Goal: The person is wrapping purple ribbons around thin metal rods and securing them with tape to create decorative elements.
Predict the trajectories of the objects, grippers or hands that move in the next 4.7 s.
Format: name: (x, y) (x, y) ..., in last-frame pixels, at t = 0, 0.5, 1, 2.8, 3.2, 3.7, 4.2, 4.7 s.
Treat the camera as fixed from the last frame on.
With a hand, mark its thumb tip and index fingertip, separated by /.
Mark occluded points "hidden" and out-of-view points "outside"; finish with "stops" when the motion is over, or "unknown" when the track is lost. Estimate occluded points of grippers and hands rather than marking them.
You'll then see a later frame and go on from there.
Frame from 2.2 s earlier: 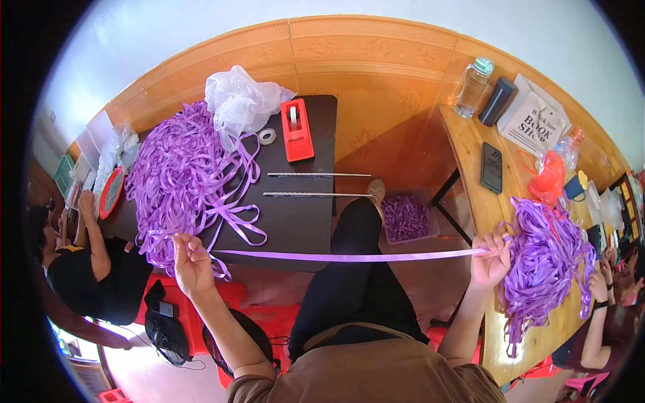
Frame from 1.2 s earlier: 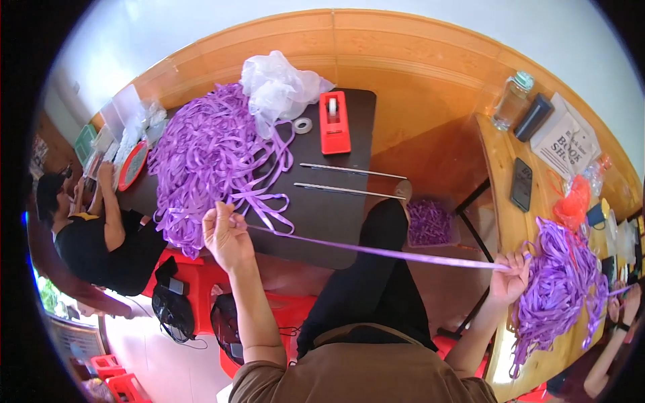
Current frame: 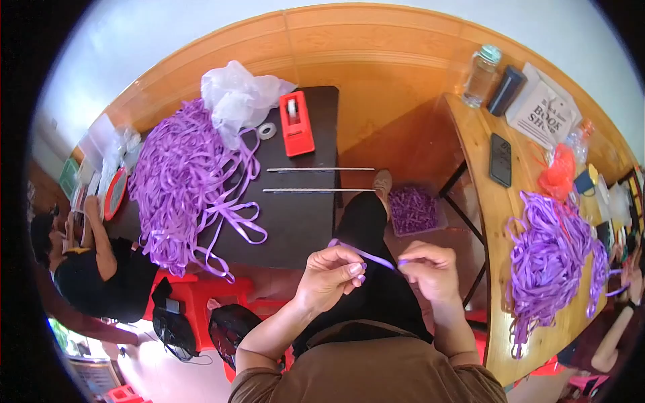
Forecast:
purple ribbon strip: (363, 254) (360, 253) (356, 251) (367, 189) (358, 187) (364, 218) (355, 239) (357, 241)
left hand: (355, 266)/(355, 264) (368, 272)/(371, 265) (368, 274)/(371, 271) (369, 205)/(369, 207) (364, 205)/(363, 204) (373, 253)/(372, 251) (355, 276)/(355, 278) (358, 278)/(358, 279)
right hand: (407, 267)/(406, 258) (390, 270)/(384, 263) (388, 275)/(382, 269) (368, 163)/(360, 156) (347, 168)/(343, 163) (354, 224)/(353, 220) (357, 295)/(356, 304) (352, 305)/(345, 312)

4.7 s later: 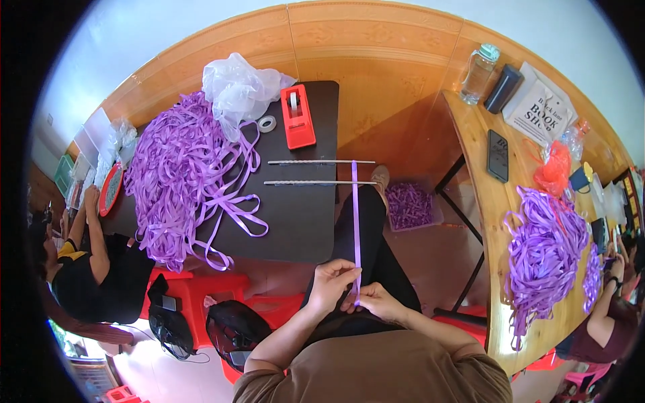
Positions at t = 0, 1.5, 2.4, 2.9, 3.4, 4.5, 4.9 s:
purple ribbon strip: (357, 234) (353, 231) (353, 230) (352, 234) (355, 234) (361, 217) (359, 219)
left hand: (358, 271)/(358, 271) (342, 295)/(345, 296) (335, 286)/(339, 274) (353, 270)/(354, 263) (355, 266)/(356, 268) (353, 219)/(369, 215) (352, 173)/(362, 160)
right hand: (352, 298)/(346, 305) (354, 232)/(353, 239) (349, 296)/(346, 299) (346, 303)/(346, 307) (356, 299)/(355, 299) (363, 262)/(358, 253) (359, 258)/(356, 253)

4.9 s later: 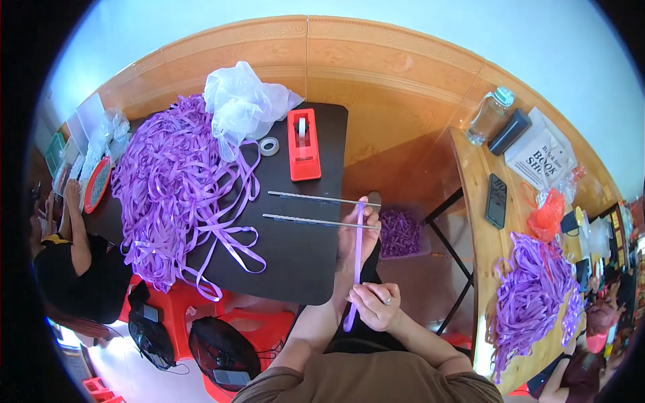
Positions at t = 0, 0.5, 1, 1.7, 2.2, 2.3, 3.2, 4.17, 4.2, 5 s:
purple ribbon strip: (358, 260) (354, 257) (352, 262) (358, 265) (358, 262) (357, 260) (359, 249) (351, 254) (351, 254) (358, 237)
left hand: (355, 211)/(366, 198) (347, 210)/(359, 196) (346, 225)/(359, 219) (345, 243)/(364, 243) (356, 249)/(367, 257) (356, 251)/(366, 260) (359, 265)/(370, 272) (346, 293)/(357, 300) (345, 293)/(356, 300) (353, 283)/(363, 278)
right hand: (355, 297)/(354, 294) (353, 298)/(350, 292) (351, 304)/(347, 298) (356, 305)/(355, 299) (358, 305)/(356, 299) (365, 300)/(361, 293) (355, 207)/(361, 182) (355, 268)/(353, 261) (354, 270)/(353, 262) (376, 220)/(367, 211)

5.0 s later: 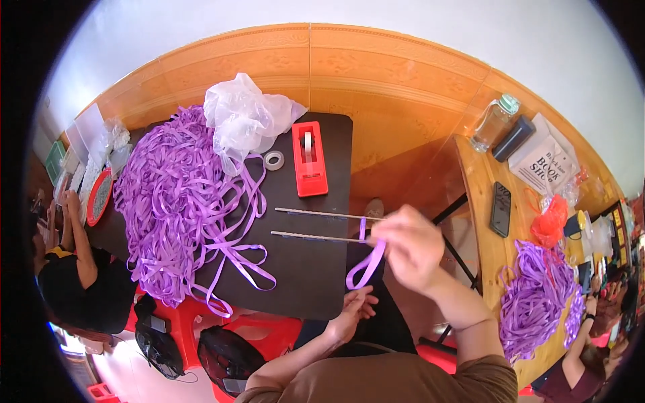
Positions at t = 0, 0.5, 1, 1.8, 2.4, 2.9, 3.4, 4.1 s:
purple ribbon strip: (369, 257) (367, 210) (363, 238) (359, 253) (361, 258) (365, 220) (360, 237) (358, 233)
left hand: (361, 295)/(371, 288) (362, 244)/(360, 232) (361, 231)/(360, 218) (354, 295)/(363, 299) (356, 303)/(361, 297) (373, 258)/(367, 244) (365, 232)/(363, 221) (363, 242)/(362, 231)
right hand: (386, 239)/(377, 232) (363, 174)/(366, 179) (354, 227)/(353, 229) (371, 283)/(366, 274) (365, 290)/(363, 282) (364, 194)/(369, 199) (363, 230)/(360, 232) (363, 251)/(358, 249)

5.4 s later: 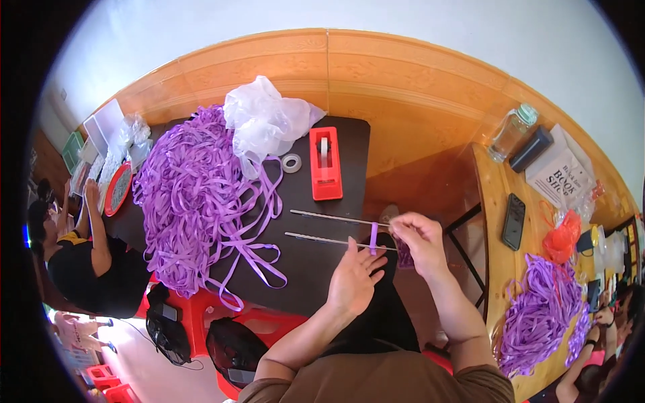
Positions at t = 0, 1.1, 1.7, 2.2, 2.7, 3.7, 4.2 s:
piece of clear tape: hidden (332, 184) (366, 194) (374, 228) (376, 235) (381, 237) (380, 240)
right hand: (394, 226)/(391, 225) (331, 194)/(335, 196) (371, 204)/(376, 206) (381, 240)/(384, 239) (374, 241)/(382, 241) (397, 235)/(388, 238) (388, 242)/(384, 241)

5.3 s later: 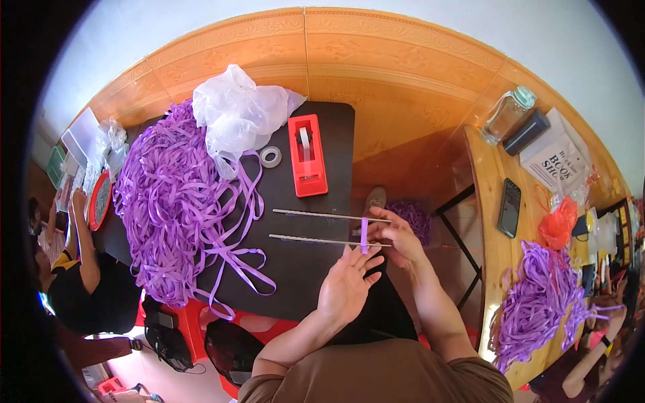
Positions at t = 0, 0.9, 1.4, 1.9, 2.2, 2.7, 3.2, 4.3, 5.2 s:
right hand: (375, 232)/(370, 212) (363, 230)/(366, 202) (386, 206)/(353, 203) (398, 229)/(407, 215) (357, 241)/(356, 220) (360, 233)/(358, 220) (374, 237)/(376, 220) (374, 232)/(381, 221) (377, 218)/(373, 208)

